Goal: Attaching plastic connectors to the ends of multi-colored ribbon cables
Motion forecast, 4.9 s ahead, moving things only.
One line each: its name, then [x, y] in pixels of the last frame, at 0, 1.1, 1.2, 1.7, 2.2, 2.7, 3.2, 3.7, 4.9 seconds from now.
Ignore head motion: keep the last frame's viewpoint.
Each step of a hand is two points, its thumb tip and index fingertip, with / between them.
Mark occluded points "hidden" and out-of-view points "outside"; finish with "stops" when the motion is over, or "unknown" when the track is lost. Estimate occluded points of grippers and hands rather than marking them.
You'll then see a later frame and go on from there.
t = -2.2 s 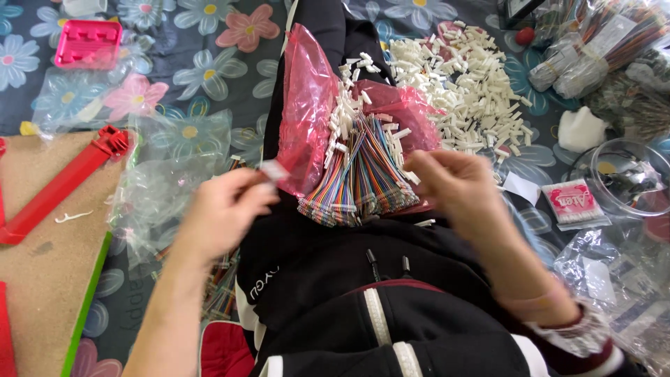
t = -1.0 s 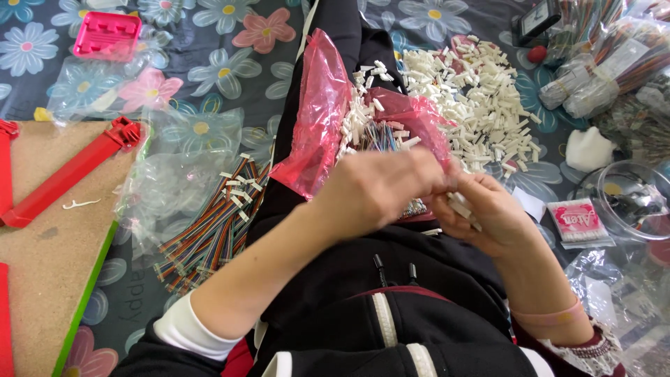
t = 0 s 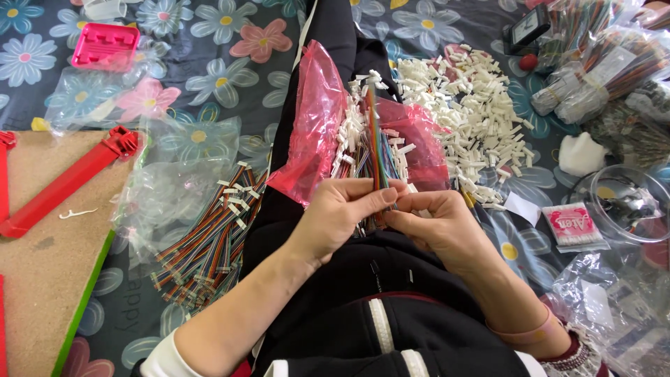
multi-colored ribbon cable: [378, 157] [353, 168] [348, 170] [356, 208] [350, 214] [348, 215] [347, 216] [347, 203] [325, 230]
left hand: [398, 192]/[403, 185] [363, 148]/[371, 149] [341, 121]/[352, 123] [391, 179]/[396, 178] [394, 184]/[392, 195] [395, 184]/[395, 190] [398, 189]/[396, 193] [388, 172]/[398, 171] [373, 209]/[378, 212]
right hand: [385, 219]/[387, 221] [371, 228]/[375, 232] [366, 232]/[368, 236] [400, 149]/[381, 168] [391, 150]/[385, 148] [387, 156]/[385, 155] [378, 157]/[373, 161] [392, 145]/[384, 149] [378, 190]/[373, 179]

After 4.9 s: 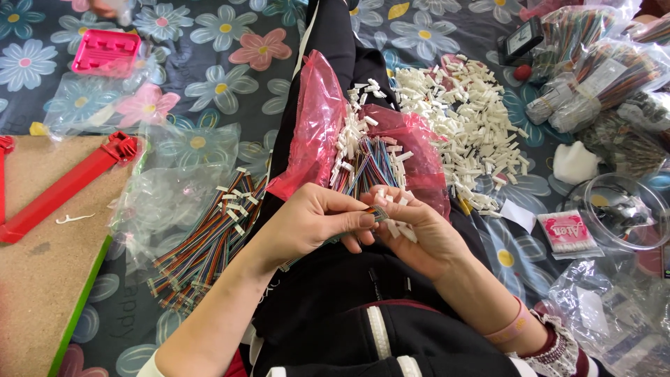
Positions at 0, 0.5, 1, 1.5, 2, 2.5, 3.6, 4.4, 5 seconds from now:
multi-colored ribbon cable: [326, 239] [317, 243] [302, 244] [300, 248] [298, 248] [299, 248] [298, 258] [312, 234] [316, 236]
handful of white plastic connectors: [398, 222] [402, 240] [413, 245] [411, 247] [411, 250] hidden [392, 232] [396, 222] [393, 223]
white plastic connector: [380, 198] [365, 210] [371, 225] [368, 228] [366, 231] [363, 231] [359, 233] [365, 220] [364, 219]
left hand: [374, 219]/[379, 222] [370, 226]/[374, 226] [357, 238]/[361, 241] [354, 243]/[357, 246] [351, 244]/[356, 248] [349, 244]/[357, 246] [354, 249]/[359, 251] [350, 236]/[350, 246] [358, 234]/[355, 246]
right hand: [378, 200]/[373, 189] [374, 216]/[364, 212] [378, 226]/[368, 220] [374, 230]/[363, 221] [372, 233]/[361, 223] [368, 236]/[358, 222] [360, 238]/[360, 231] [365, 220]/[365, 217] [365, 220]/[364, 217]

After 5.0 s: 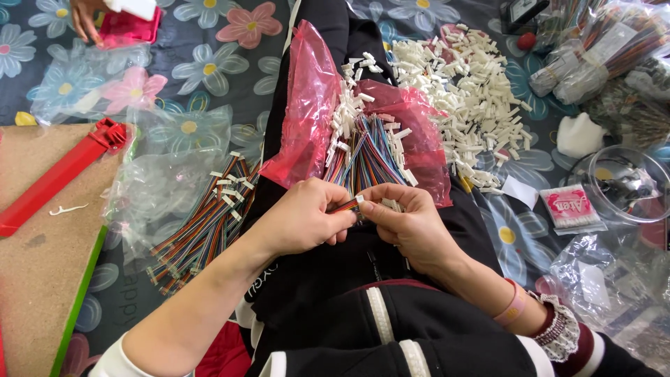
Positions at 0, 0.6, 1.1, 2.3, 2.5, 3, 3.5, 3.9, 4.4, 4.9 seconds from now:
multi-colored ribbon cable: [310, 222] [218, 243] hidden hidden hidden hidden hidden hidden hidden hidden
multi-colored ribbon cable: hidden hidden hidden [367, 149] [376, 151] [368, 151] [352, 156] [349, 224] [350, 234] [344, 231]
handful of white plastic connectors: [390, 205] [424, 198] [451, 192] [425, 207] [421, 208] [420, 209] hidden hidden hidden hidden
white plastic connector: [360, 202] [234, 189] hidden hidden hidden hidden hidden hidden hidden hidden
left hand: [354, 219]/[351, 231] [231, 199]/[232, 188] [398, 190]/[409, 189] [385, 159]/[392, 146] [393, 174]/[398, 171] [397, 186]/[395, 182] [353, 128]/[364, 128] [394, 183]/[393, 196] [403, 205]/[408, 201] [406, 184]/[411, 195]
right hand: [361, 203]/[360, 201] [430, 164]/[423, 176] [417, 194]/[416, 186] [389, 212]/[389, 212] [386, 214]/[387, 215] [384, 214]/[388, 217] [377, 218]/[378, 220] [408, 168]/[387, 177] [402, 166]/[393, 171] [408, 152]/[398, 155]

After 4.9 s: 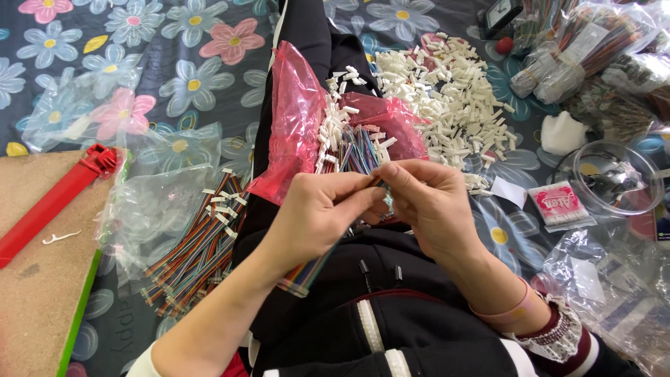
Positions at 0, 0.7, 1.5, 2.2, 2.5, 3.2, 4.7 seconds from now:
multi-colored ribbon cable: [329, 243] [344, 230] [329, 238] [321, 245] [314, 245] [300, 247] [295, 248]
handful of white plastic connectors: hidden hidden [401, 210] [399, 235] [405, 243] [418, 243] [400, 218]
white plastic connector: hidden hidden hidden [360, 200] [355, 203] [368, 217] [362, 225]
left hand: [384, 194]/[390, 203] [383, 195]/[390, 194] [371, 208]/[378, 208] [367, 221]/[372, 221] [360, 219]/[365, 218] [357, 236]/[360, 239] [349, 238]/[352, 241]
right hand: [386, 162]/[378, 165] [384, 166]/[374, 169] [389, 192]/[371, 179] [364, 199]/[359, 196] [365, 211]/[352, 201] [377, 221]/[367, 215] [365, 230]/[364, 225]

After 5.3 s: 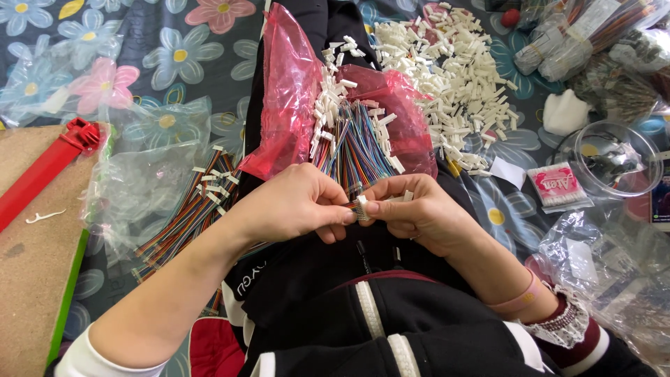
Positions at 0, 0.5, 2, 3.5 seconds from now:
multi-colored ribbon cable: [296, 231] [296, 233] [297, 212] hidden
handful of white plastic connectors: [402, 198] [396, 204] [394, 191] [439, 170]
white plastic connector: [362, 205] [359, 207] [357, 186] hidden
left hand: [350, 219]/[354, 226] [349, 219]/[354, 222] [350, 201]/[352, 217] [367, 184]/[369, 172]
right hand: [365, 207]/[365, 208] [360, 211]/[359, 203] [358, 189]/[357, 183] [429, 132]/[403, 149]

